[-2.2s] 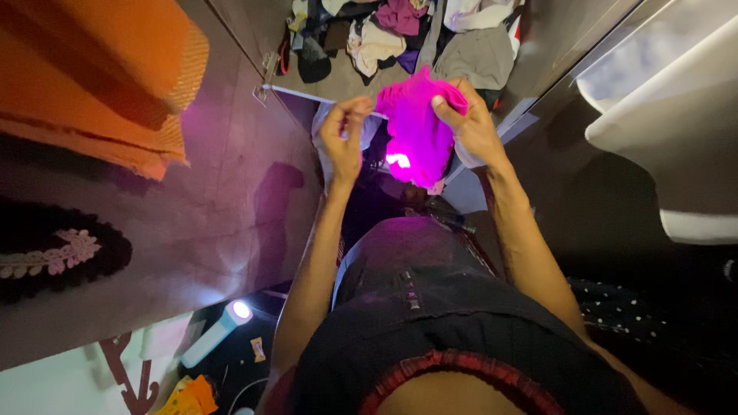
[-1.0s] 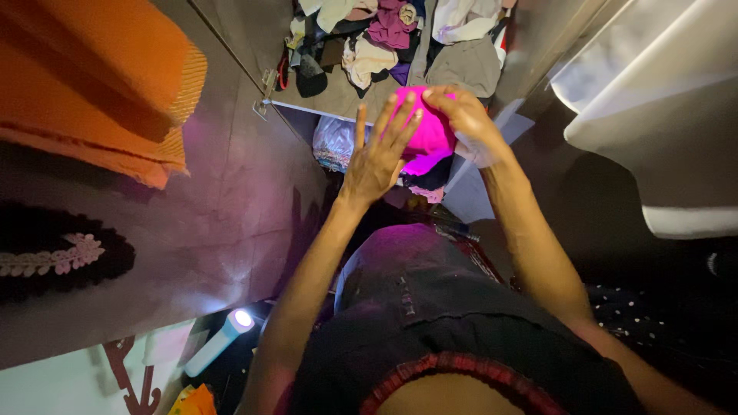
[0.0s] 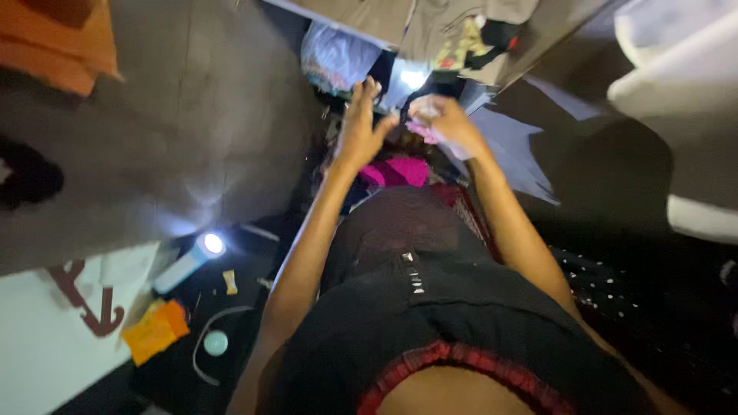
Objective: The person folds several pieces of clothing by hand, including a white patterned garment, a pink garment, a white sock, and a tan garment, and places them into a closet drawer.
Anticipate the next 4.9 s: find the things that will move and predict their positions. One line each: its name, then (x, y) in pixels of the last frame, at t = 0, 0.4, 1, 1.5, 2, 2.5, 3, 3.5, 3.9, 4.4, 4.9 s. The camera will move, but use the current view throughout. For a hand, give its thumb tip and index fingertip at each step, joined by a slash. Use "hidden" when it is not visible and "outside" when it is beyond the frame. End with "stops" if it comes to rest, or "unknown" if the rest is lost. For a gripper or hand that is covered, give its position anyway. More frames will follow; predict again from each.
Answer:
bright pink underwear: (395, 173) (395, 173) (395, 173) (395, 173) (395, 173) (395, 173) (385, 173) (417, 308) (485, 289) (525, 252) (468, 199)
left hand: (393, 118)/(376, 84) (377, 177)/(352, 153) (373, 188)/(353, 164) (380, 185)/(360, 170) (396, 178)/(380, 164) (372, 179)/(365, 163) (427, 196)/(414, 179) (405, 201)/(404, 194) (453, 153)/(449, 133) (426, 140)/(421, 123) (412, 93)/(403, 89)
right hand: (418, 110)/(414, 106) (394, 146)/(397, 136) (394, 154)/(397, 144) (389, 178)/(390, 162) (399, 177)/(396, 165) (414, 183)/(410, 171) (432, 206)/(437, 194) (437, 198)/(436, 177) (447, 154)/(450, 141) (495, 115)/(489, 107) (484, 87)/(484, 75)

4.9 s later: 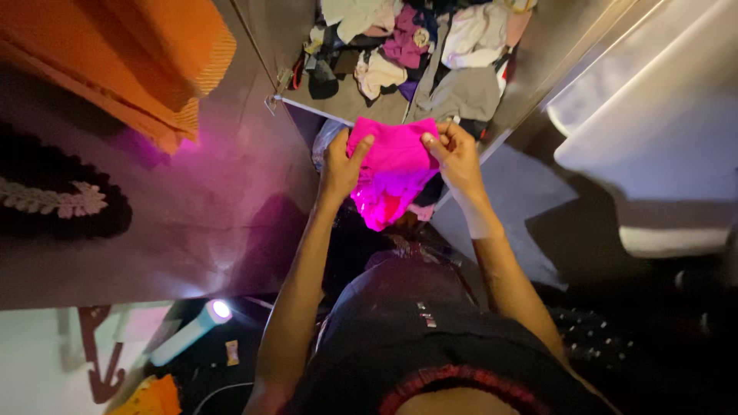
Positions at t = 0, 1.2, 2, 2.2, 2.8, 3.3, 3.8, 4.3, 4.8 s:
bright pink underwear: (392, 167) (396, 175) (390, 169) (396, 174) (409, 163) (383, 175) (394, 153) (380, 173) (377, 232)
left hand: (371, 140)/(367, 139) (373, 176)/(367, 128) (362, 147)/(356, 141) (359, 136)/(352, 131) (397, 193)/(417, 130) (380, 169)/(381, 155) (372, 161)/(386, 158) (376, 171)/(382, 164) (356, 225)/(363, 227)
right hand: (423, 136)/(423, 130) (419, 159)/(426, 128) (430, 145)/(426, 138) (427, 142)/(418, 135) (430, 136)/(417, 134) (440, 153)/(444, 143) (360, 195)/(370, 141) (387, 209)/(385, 172) (397, 224)/(390, 221)

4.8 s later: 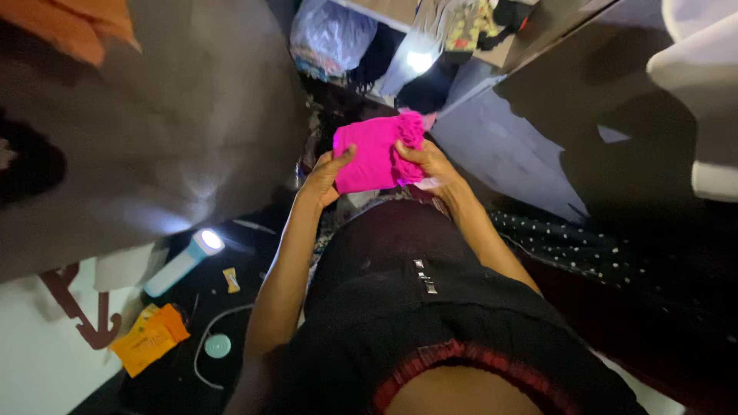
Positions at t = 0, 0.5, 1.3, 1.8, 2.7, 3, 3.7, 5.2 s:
bright pink underwear: (377, 153) (367, 138) (335, 27) (336, 14) outside stops
long grey-tan garment: (429, 25) (429, 25) (429, 25) (429, 25) (429, 25) (429, 25) (429, 25) outside
left hand: (350, 144)/(359, 144) (350, 144)/(356, 143) (358, 131)/(316, 120) (362, 149)/(328, 145) (384, 113)/(360, 47) (394, 125)/(377, 62) (400, 70)/(394, 16) outside
right hand: (400, 143)/(392, 137) (390, 144)/(385, 141) (352, 34)/(353, 23) (341, 54)/(324, 25) (386, 106)/(404, 60) (400, 113)/(422, 68) outside outside

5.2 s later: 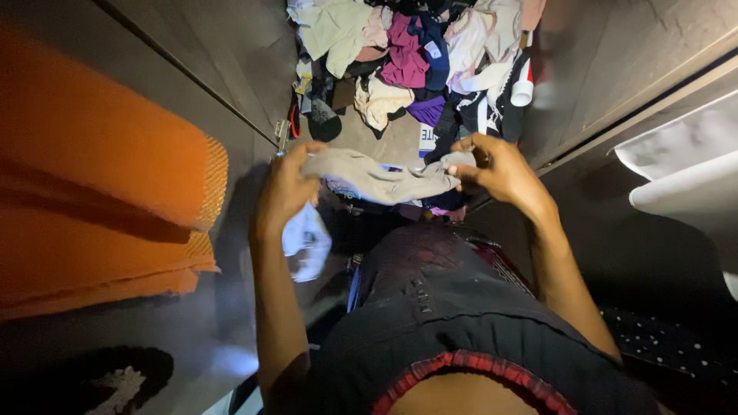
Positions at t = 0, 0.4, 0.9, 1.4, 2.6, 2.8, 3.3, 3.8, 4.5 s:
long grey-tan garment: (381, 179) (333, 55) (344, 56) (331, 52) (369, 22) (357, 45) stops
purple garment: (427, 111) (427, 111) (427, 111) (427, 111) (427, 111) (423, 111) (461, 61) (431, 60) (431, 60)
cream underwear: (382, 101) (382, 101) (382, 101) (382, 101) (382, 101) (385, 102) (357, 78) (353, 86) (358, 128)
left hand: (314, 176)/(320, 147) (317, 47)/(285, 2) (366, 126)/(364, 93) (331, 97)/(325, 72) (306, 62)/(307, 60) (375, 127)/(351, 98) (340, 85)/(332, 77) (312, 55)/(309, 56) (335, 85)/(344, 70)
right hand: (451, 165)/(454, 148) (438, 22)/(447, 3) (413, 126)/(408, 114) (382, 143)/(374, 108) (429, 123)/(436, 104) (429, 118)/(432, 107) outside (413, 124)/(416, 106) (387, 120)/(391, 77)

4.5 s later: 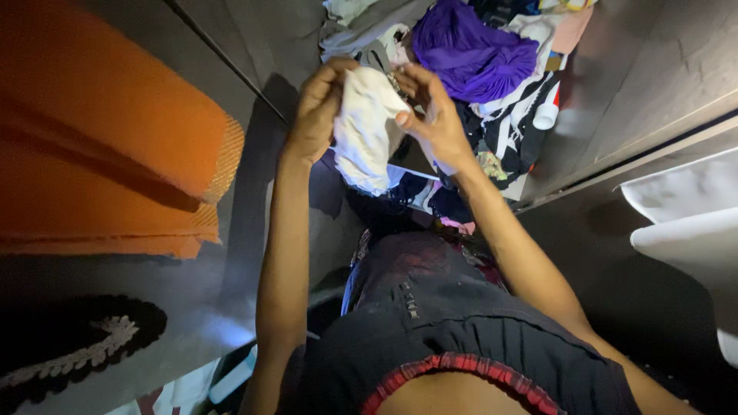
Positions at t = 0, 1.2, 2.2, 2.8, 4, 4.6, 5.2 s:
cream underwear: (367, 127) (392, 160) (408, 148) (380, 126) (409, 164) (397, 182) (394, 161)
left hand: (347, 83)/(358, 69) (320, 198)/(327, 189) (287, 179)/(290, 177) (273, 159)/(272, 150) (378, 189)/(368, 164) (335, 167)/(334, 171) (316, 177)/(325, 156)
right hand: (394, 121)/(402, 80) (456, 67)/(465, 49) (467, 86)/(470, 88) (481, 76)/(483, 74) (450, 76)/(400, 79) (437, 149)/(432, 125) (450, 142)/(433, 130)

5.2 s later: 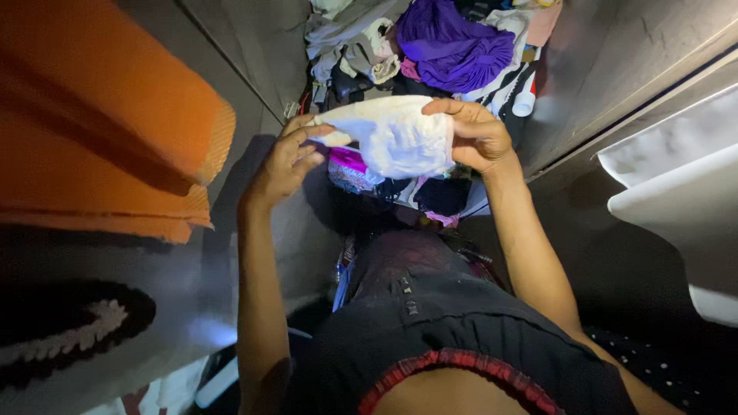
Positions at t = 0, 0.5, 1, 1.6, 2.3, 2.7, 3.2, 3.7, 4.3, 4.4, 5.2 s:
cream underwear: (398, 136) (381, 178) (381, 198) (393, 192) (404, 185) (389, 211) (393, 236) (386, 239) (441, 199) (438, 188) (434, 194)
left hand: (319, 155)/(328, 135) (359, 172)/(351, 153) (365, 188)/(371, 171) (377, 183)/(376, 175) (414, 230)/(402, 190) (385, 204)/(387, 192) (377, 213)/(374, 228) (393, 214)/(383, 224) (416, 249)/(409, 230) (416, 257)/(410, 244) (415, 256)/(399, 239)
right hand: (450, 124)/(434, 114) (380, 164)/(371, 145) (380, 192)/(375, 172) (401, 170)/(402, 165) (411, 173)/(404, 174) (392, 204)/(393, 217) (392, 244)/(395, 222) (390, 242)/(396, 234) (443, 198)/(443, 195) (444, 189)/(443, 186) (425, 209)/(426, 186)

